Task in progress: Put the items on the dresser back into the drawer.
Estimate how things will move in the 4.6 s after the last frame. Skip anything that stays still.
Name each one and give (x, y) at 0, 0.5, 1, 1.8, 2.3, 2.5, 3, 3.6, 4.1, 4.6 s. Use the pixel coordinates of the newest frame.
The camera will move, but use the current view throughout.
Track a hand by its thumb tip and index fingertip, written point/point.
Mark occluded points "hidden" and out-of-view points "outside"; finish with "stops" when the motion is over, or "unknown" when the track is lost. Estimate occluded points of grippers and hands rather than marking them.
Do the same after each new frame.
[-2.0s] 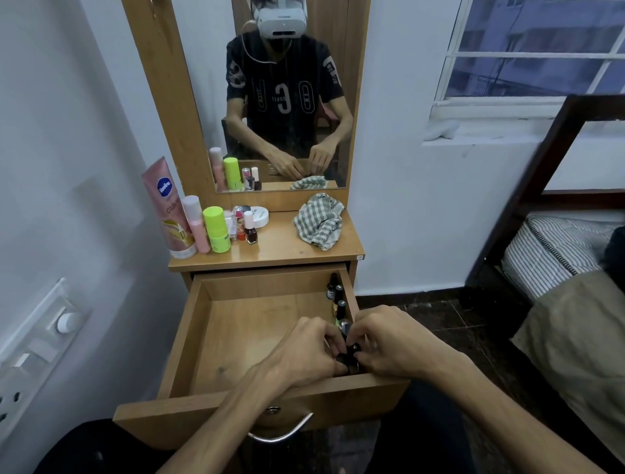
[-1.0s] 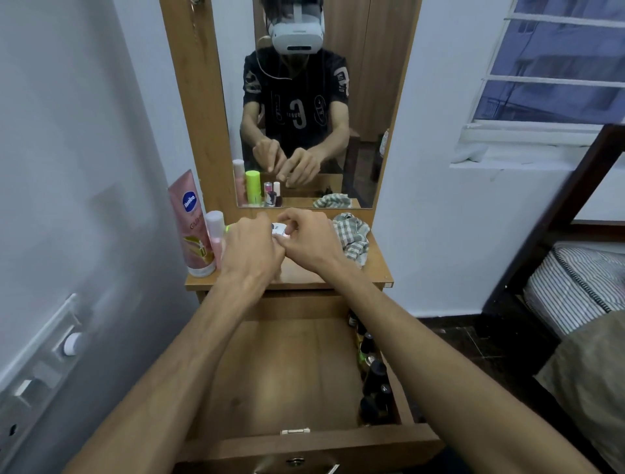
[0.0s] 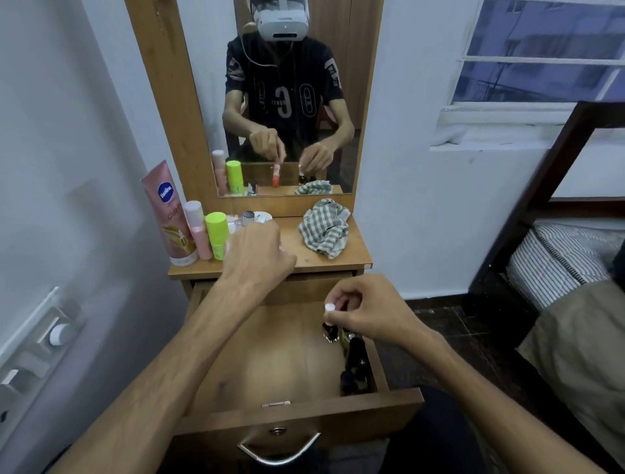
dark nail polish with white cap: (330, 324) (343, 362) (347, 367) stops
small clear bottle with silver cap: (248, 217) (248, 217) (248, 217) (248, 217) (243, 223) (243, 222) (295, 280) (327, 336) hidden hidden
left hand: (281, 247)/(275, 245) (329, 332)/(327, 329) (337, 337)/(335, 331) (315, 327)/(329, 320) (243, 242)/(235, 229) (241, 241)/(237, 231) (292, 297)/(295, 288) (320, 343)/(333, 346) (317, 346)/(335, 345) (281, 301)/(289, 295)
right hand: (328, 315)/(330, 314) (336, 354)/(343, 353) (340, 362)/(344, 358) (341, 299)/(328, 297) (250, 218)/(253, 196) (250, 226)/(246, 219) (306, 281)/(303, 273) (332, 329)/(316, 324) (319, 296)/(305, 299) (207, 230)/(206, 203)

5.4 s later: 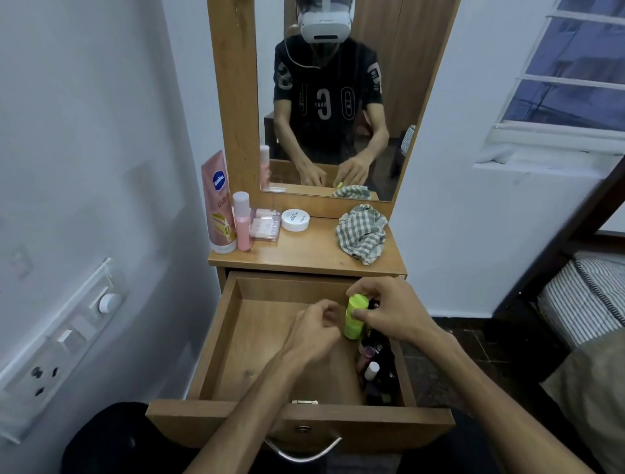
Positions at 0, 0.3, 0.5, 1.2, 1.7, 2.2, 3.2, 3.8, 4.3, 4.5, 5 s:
lime green bottle: (355, 317) (361, 327) (362, 331) stops
pink bottle with pale cap: (242, 221) (242, 221) (242, 221) (241, 221) (274, 228) (358, 297) (347, 304) (334, 328) (335, 327) (327, 334) (327, 334)
left hand: (331, 333)/(342, 310) (333, 347)/(354, 324) (333, 349)/(355, 328) (313, 308)/(318, 303) (308, 303)/(315, 296) (341, 340)/(353, 310) (338, 331)/(342, 308) (332, 324)/(318, 322) (320, 312)/(315, 306) (312, 305)/(312, 298) (299, 298)/(301, 291)
right hand: (355, 314)/(349, 298) (362, 324)/(355, 316) (361, 327)/(354, 319) (238, 202)/(236, 178) (280, 215)/(275, 204) (355, 295)/(347, 284) (357, 283)/(351, 278) (359, 303)/(341, 310) (283, 243)/(286, 226) (208, 212)/(239, 171) (208, 215)/(226, 187)

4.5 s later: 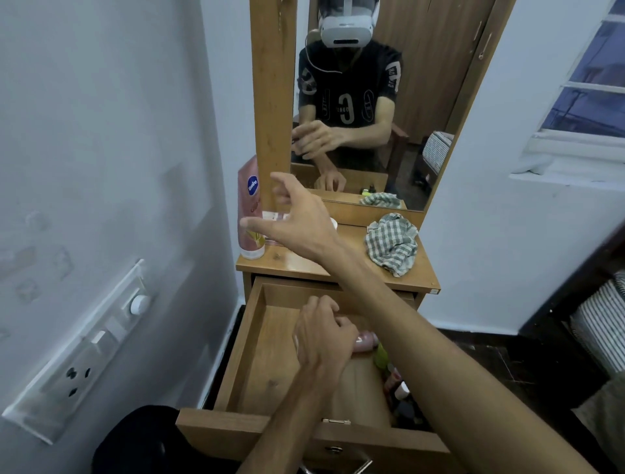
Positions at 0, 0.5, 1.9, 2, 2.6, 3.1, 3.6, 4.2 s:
pink Vaseline lotion tube: (250, 208) (251, 211) (333, 324) (334, 324) (339, 326) stops
clear pink plastic case: (270, 217) (270, 217) (270, 217) (270, 217) (283, 228) (282, 239) (313, 318) (316, 401)
left hand: (340, 316)/(340, 309) (328, 309)/(329, 301) (303, 301)/(311, 312) (305, 301)/(312, 311) (267, 236)/(249, 223) (259, 241)/(253, 238) (268, 298)/(262, 285) (294, 382)/(284, 363)
right hand: (242, 218)/(272, 176) (240, 220)/(257, 192) (344, 335)/(342, 310) (347, 330)/(343, 310) (307, 257)/(308, 228) (292, 268)/(300, 235) (324, 318)/(325, 302) (333, 392)/(324, 371)

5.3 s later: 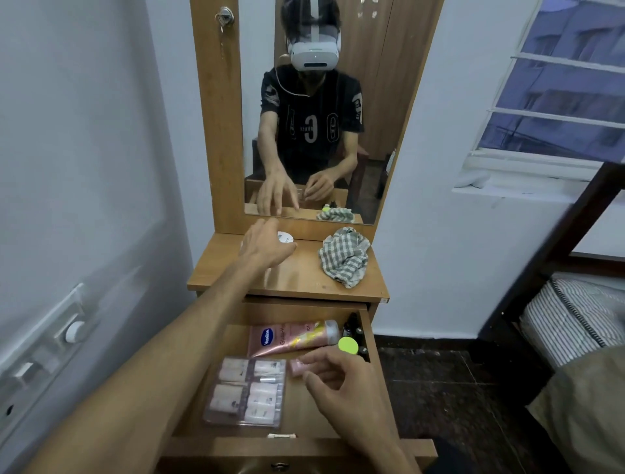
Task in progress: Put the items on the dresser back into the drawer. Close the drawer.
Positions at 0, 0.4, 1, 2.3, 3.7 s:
round white cream jar: (282, 238) (289, 246) (310, 400) (308, 367) hidden
wooden drawer with metal handle: (279, 463) (279, 463) (279, 463) (284, 405) (290, 305)
left hand: (293, 242)/(278, 229) (298, 253)/(283, 236) (320, 419)/(312, 388) (276, 399)/(280, 296) (284, 309)/(281, 288)
right hand: (303, 369)/(301, 361) (317, 374)/(312, 364) (345, 365)/(341, 354) (285, 401)/(287, 307) (298, 310)/(298, 291)

